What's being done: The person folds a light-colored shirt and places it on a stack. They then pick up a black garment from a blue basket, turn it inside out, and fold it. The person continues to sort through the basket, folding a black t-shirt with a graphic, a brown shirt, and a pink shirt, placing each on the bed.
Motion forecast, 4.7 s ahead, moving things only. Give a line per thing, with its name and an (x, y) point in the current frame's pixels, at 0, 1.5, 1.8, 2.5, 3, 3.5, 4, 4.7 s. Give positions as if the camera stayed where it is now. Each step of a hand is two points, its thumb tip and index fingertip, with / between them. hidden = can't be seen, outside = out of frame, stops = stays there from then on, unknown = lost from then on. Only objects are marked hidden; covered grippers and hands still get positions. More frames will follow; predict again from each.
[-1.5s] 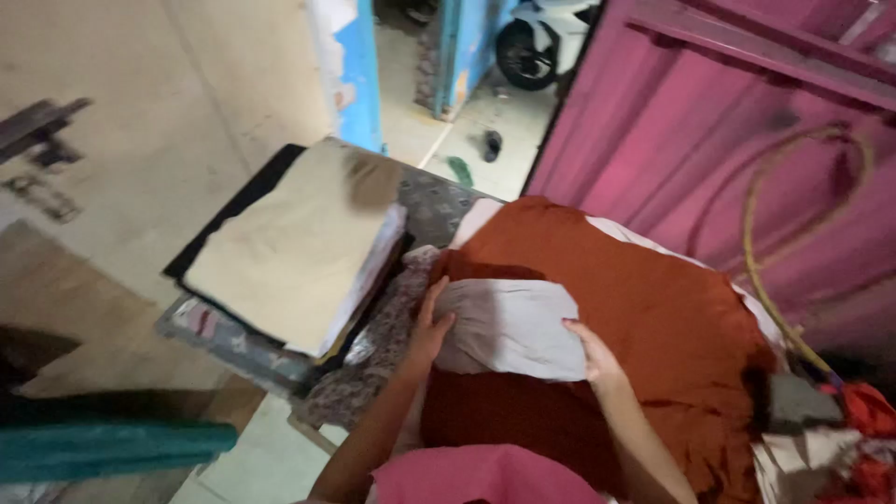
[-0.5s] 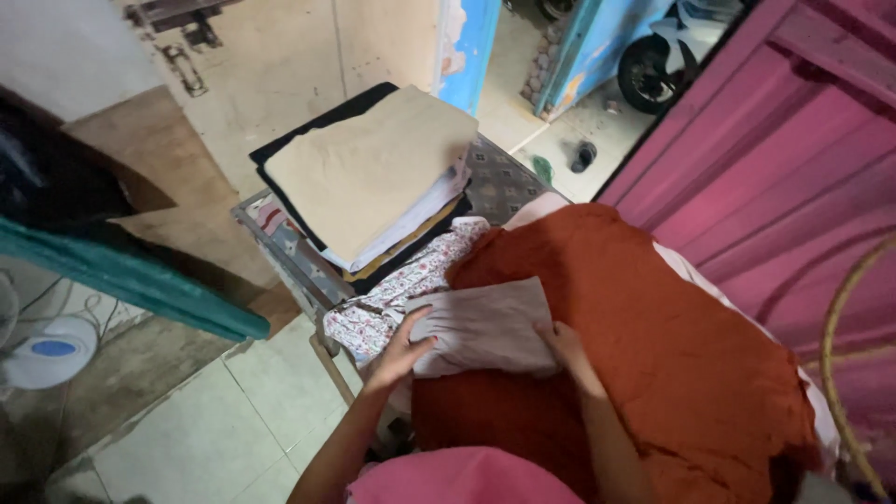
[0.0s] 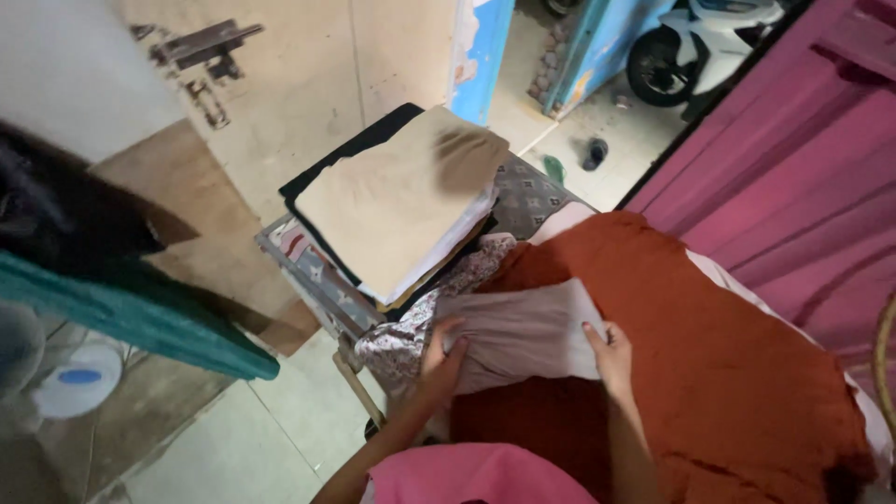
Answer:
light gray folded garment: (521, 336) (497, 360) (499, 357) (505, 369) (529, 345) (389, 149) (366, 150) (391, 155)
left hand: (464, 341)/(461, 320) (437, 382)/(442, 347) (437, 368)/(437, 338) (454, 389)/(454, 350) (463, 374)/(462, 327) (287, 201)/(304, 157) (272, 166)/(273, 145) (320, 142)/(334, 130)
right hand: (583, 325)/(590, 341) (596, 403)/(568, 374) (569, 410)/(567, 359) (593, 376)/(576, 366) (583, 363)/(594, 335) (489, 113)/(467, 104) (453, 95)/(434, 95) (468, 112)/(456, 102)

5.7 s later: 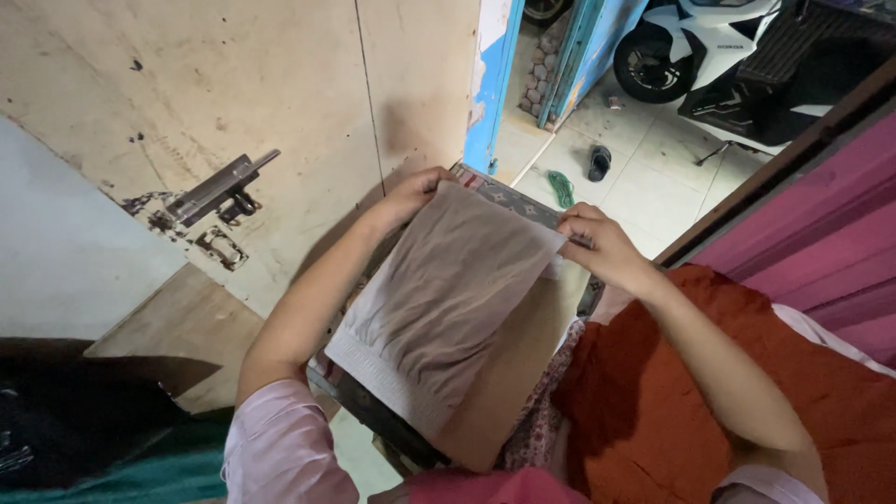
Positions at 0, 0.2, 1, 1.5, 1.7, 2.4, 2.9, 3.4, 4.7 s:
light gray folded garment: (445, 298) (441, 292) (431, 288) (437, 281) (438, 275) (444, 273) (454, 277) (452, 281) (439, 285)
left hand: (452, 196)/(463, 187) (446, 184)/(455, 177) (456, 186)/(455, 179) (434, 210)/(435, 198) (417, 243)/(410, 208) (383, 283)/(371, 273) (448, 191)/(452, 184) (455, 178)/(454, 182) (434, 198)/(438, 199)
right hand: (559, 253)/(559, 244) (558, 234)/(560, 230) (512, 195)/(516, 198) (438, 179)/(443, 177) (438, 178)/(447, 174) (447, 183)/(451, 176) (454, 177)/(469, 178) (518, 188)/(516, 187) (449, 199)/(452, 210)

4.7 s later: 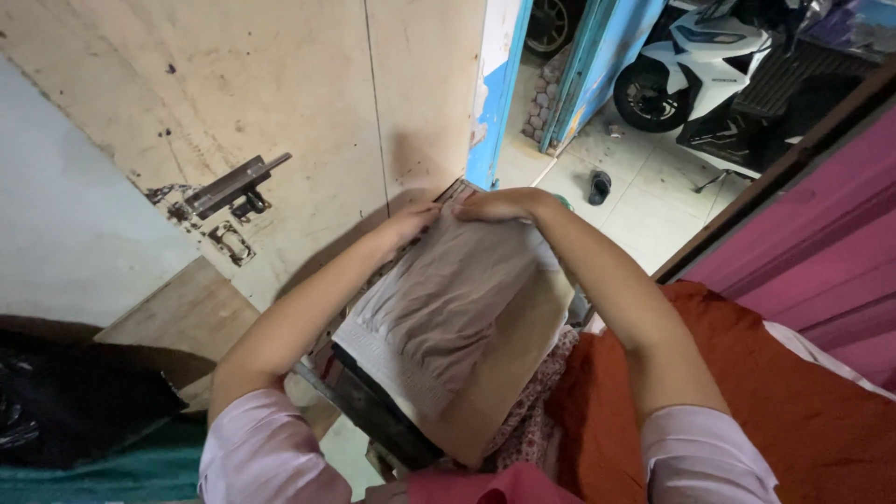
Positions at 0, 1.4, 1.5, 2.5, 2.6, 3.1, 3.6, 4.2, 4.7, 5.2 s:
left hand: (438, 213)/(442, 214) (357, 335)/(358, 299) (374, 359)/(372, 315) (414, 419)/(425, 364) (414, 414)/(422, 359) (401, 403)/(359, 363) (364, 399)/(330, 373) (395, 378)/(361, 364) (379, 375)/(345, 353) (369, 377)/(338, 345)
right hand: (452, 214)/(454, 225) (489, 210)/(489, 210) (504, 213)/(506, 212) (481, 191)/(489, 187) (459, 201)/(457, 198) (584, 241)/(568, 230) (667, 348)/(644, 335) (548, 254)/(519, 255) (554, 239)/(520, 245) (599, 237)/(550, 227)

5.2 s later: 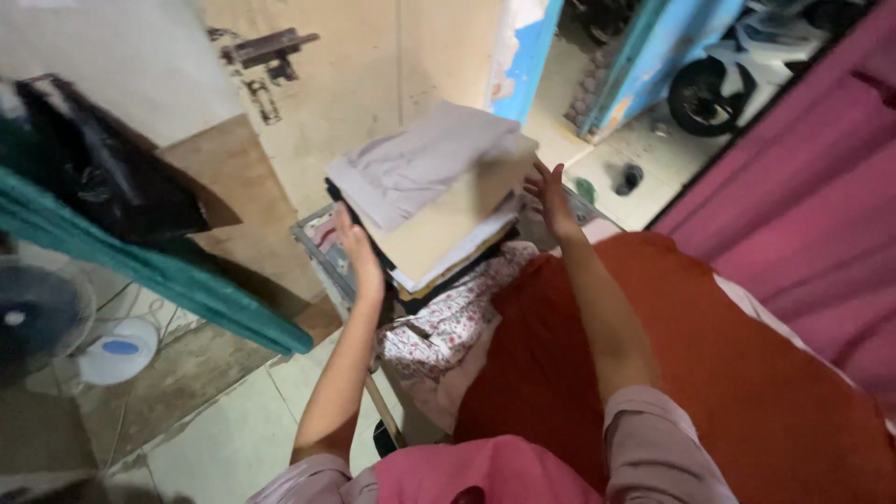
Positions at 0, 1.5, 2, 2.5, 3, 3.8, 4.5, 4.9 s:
left hand: (356, 228)/(339, 207) outside outside outside outside outside outside outside
right hand: (562, 162)/(531, 158) outside outside outside outside outside unknown

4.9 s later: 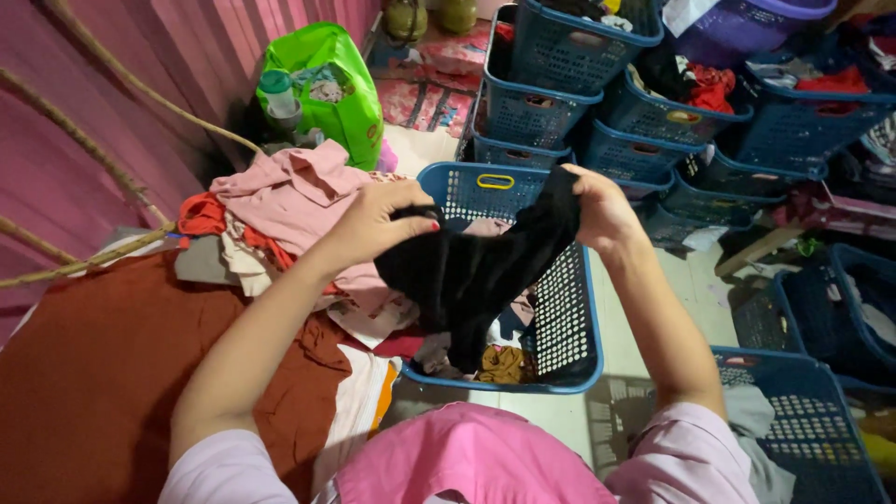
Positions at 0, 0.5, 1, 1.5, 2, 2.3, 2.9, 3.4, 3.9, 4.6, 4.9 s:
black garment: (476, 273) (515, 294) (521, 300) (486, 290) (278, 383) (293, 408) (294, 424) (312, 405) (299, 427) (283, 439) (284, 440)
left hand: (432, 226)/(429, 212) (452, 260)/(459, 253) (448, 276)/(459, 272) (375, 242)/(383, 237) (106, 400)/(128, 394) (121, 448)/(126, 444) (148, 466)/(138, 441) (270, 449)/(255, 446) (247, 452)/(239, 461) (199, 493)/(189, 492) outside
right hand: (574, 187)/(557, 178) (608, 209)/(595, 195) (623, 242)/(612, 232) (610, 253)/(609, 246) (289, 498)/(263, 493) (295, 451)/(265, 450) (307, 405)/(304, 400) (259, 448)/(253, 440) (259, 442)/(242, 432) (201, 425)/(182, 410) (188, 426)/(180, 421)

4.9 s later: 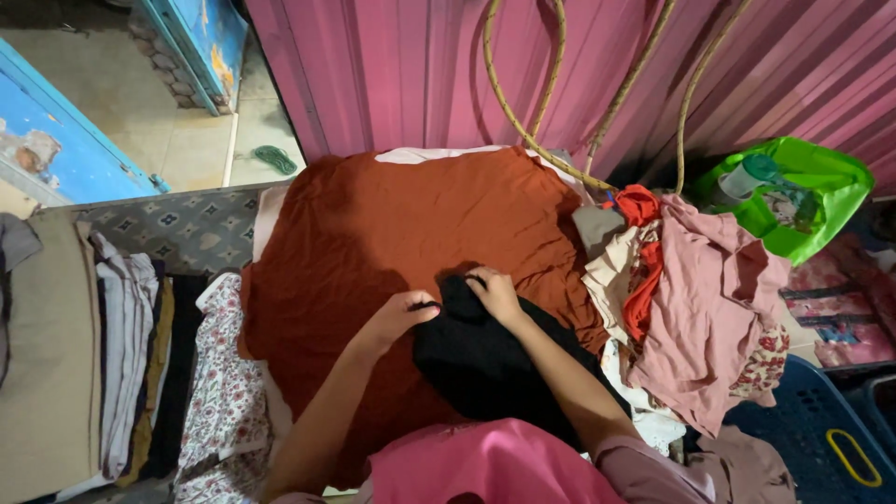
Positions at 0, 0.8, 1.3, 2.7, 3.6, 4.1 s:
black garment: (497, 361) (521, 375) (526, 384) (521, 382) stops
left hand: (436, 313)/(437, 315) (477, 303)/(481, 297) (482, 310)/(477, 307) (496, 313)/(494, 309) (492, 317)/(493, 313) (484, 304)/(485, 298)
right hand: (470, 282)/(470, 274) (494, 301)/(493, 295) (493, 317)/(493, 310) (509, 314)/(515, 314) (532, 310)/(526, 289) (518, 326)/(505, 306)

